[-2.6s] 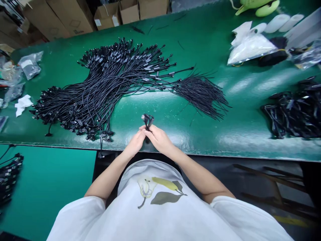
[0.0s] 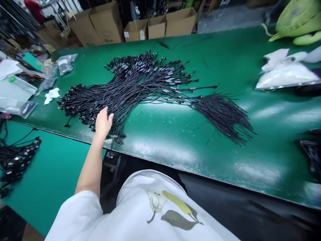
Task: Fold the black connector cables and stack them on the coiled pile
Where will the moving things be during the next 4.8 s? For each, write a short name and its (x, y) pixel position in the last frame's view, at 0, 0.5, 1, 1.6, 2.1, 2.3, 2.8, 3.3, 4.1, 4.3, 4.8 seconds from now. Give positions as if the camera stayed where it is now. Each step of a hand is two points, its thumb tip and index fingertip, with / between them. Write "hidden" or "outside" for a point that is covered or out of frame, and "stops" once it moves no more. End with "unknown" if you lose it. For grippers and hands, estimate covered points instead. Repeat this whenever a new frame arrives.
black connector cable: hidden hidden (103, 105) (125, 136) (138, 101) (135, 144) (121, 118) (147, 144) (145, 126) (140, 125) (141, 129)
left hand: (112, 114)/(109, 108) (130, 109)/(136, 105) (64, 140)/(67, 137) (107, 132)/(112, 132) (101, 135)/(103, 139) (123, 136)/(128, 135) (94, 123)/(102, 118) (146, 147)/(147, 150) (141, 135)/(141, 135) (134, 132)/(138, 136) (134, 144)/(142, 144)

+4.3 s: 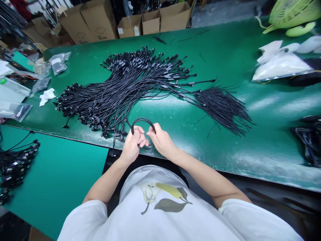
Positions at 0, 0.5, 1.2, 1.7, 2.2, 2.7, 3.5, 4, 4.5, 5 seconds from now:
black connector cable: (143, 121) (145, 125) (151, 143) (156, 151) (159, 142) (166, 151) (149, 133) (147, 129) (160, 143) (163, 155)
left hand: (139, 129)/(142, 133) (139, 140)/(146, 140) (155, 150)/(156, 139) (157, 147)/(162, 155) (165, 150)/(162, 151) (168, 152)/(167, 158) (145, 126)/(150, 129) (149, 125)/(151, 128) (163, 143)/(163, 147) (166, 152)/(169, 156)
right hand: (148, 131)/(151, 133) (153, 126)/(154, 133) (146, 132)/(145, 141) (152, 129)/(152, 145) (155, 128)/(155, 136) (159, 124)/(158, 128) (149, 140)/(148, 131) (150, 139)/(149, 131) (157, 155)/(156, 143) (168, 156)/(166, 148)

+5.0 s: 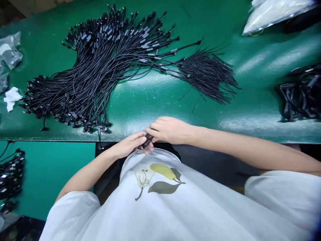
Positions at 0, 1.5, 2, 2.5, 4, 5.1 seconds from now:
black connector cable: (146, 141) (140, 134) (119, 109) (119, 109) (136, 124) (144, 132)
left hand: (147, 138)/(152, 140) (133, 141)/(140, 149) (105, 129)/(113, 121) (117, 132)/(123, 122) (133, 133)/(141, 139) (144, 134)/(143, 143)
right hand: (151, 141)/(149, 132) (150, 131)/(153, 130) (168, 119)/(162, 114) (165, 118)/(160, 113) (145, 112)/(144, 121) (145, 137)/(139, 128)

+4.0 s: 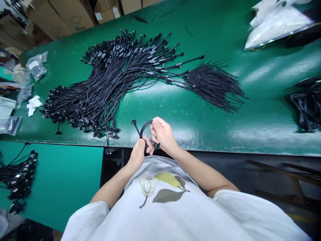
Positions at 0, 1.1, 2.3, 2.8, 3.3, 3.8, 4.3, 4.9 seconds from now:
black connector cable: (144, 129) (152, 137) (152, 128) (161, 124) (157, 124) (156, 130) (146, 121) (146, 116)
black twist tie: hidden hidden hidden hidden (152, 131) (149, 129) (147, 126) (146, 121)
left hand: (141, 138)/(148, 144) (151, 139)/(150, 149) (153, 133)/(153, 138) (160, 130)/(160, 133) (151, 132)/(155, 134) (153, 138)/(149, 143) (148, 131)/(151, 122) (144, 124)/(149, 117)
right hand: (153, 118)/(152, 127) (152, 142)/(147, 133) (232, 83)/(227, 85) (184, 116)/(182, 117) (154, 136)/(152, 140) (153, 141)/(156, 141) (151, 129)/(153, 132) (147, 122)/(149, 128)

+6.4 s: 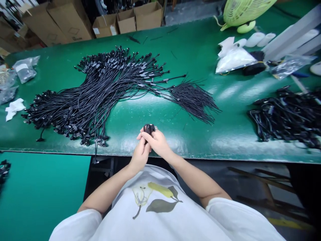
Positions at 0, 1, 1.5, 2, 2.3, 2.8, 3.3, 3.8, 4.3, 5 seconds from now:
black connector cable: hidden hidden (125, 97) (100, 57) (104, 99) (106, 115) (120, 133) (124, 124) (137, 136) (140, 154)
left hand: (150, 141)/(151, 135) (117, 132)/(119, 128) (103, 101)/(104, 101) (67, 93)/(73, 96) (74, 102)/(78, 106) (81, 127)/(95, 125) (112, 127)/(119, 124) (120, 129)/(126, 139) (138, 144)/(142, 143) (140, 149)/(138, 156)
right hand: (142, 132)/(140, 136) (280, 99)/(290, 89) (149, 93)/(147, 94) (133, 39)/(134, 44) (139, 97)/(141, 99) (141, 97)/(142, 99) (135, 141)/(139, 141) (131, 115)/(135, 126) (141, 118)/(130, 127) (142, 151)/(142, 150)

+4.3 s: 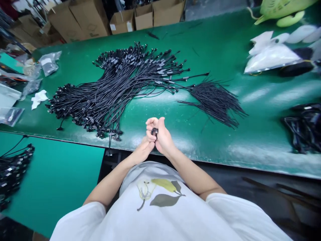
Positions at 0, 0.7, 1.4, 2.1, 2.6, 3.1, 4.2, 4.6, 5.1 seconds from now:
black connector cable: (154, 133) (155, 152) (155, 135) (166, 128) (154, 128) (146, 126) (124, 144) (129, 154) hidden
black twist tie: hidden hidden hidden (195, 102) (164, 128) (149, 129) (120, 142) hidden hidden
left hand: (155, 142)/(158, 141) (156, 147)/(152, 154) (150, 140)/(151, 146) (167, 134)/(164, 128) (155, 131)/(156, 128) (147, 131)/(148, 123) (126, 147)/(125, 153) (135, 156)/(136, 158) (144, 160)/(142, 166)
right hand: (162, 115)/(149, 124) (157, 149)/(156, 148) (225, 89)/(224, 93) (201, 108)/(195, 107) (171, 130)/(164, 128) (150, 127)/(151, 130) (125, 154)/(134, 148) (129, 158)/(134, 157) (142, 161)/(143, 156)

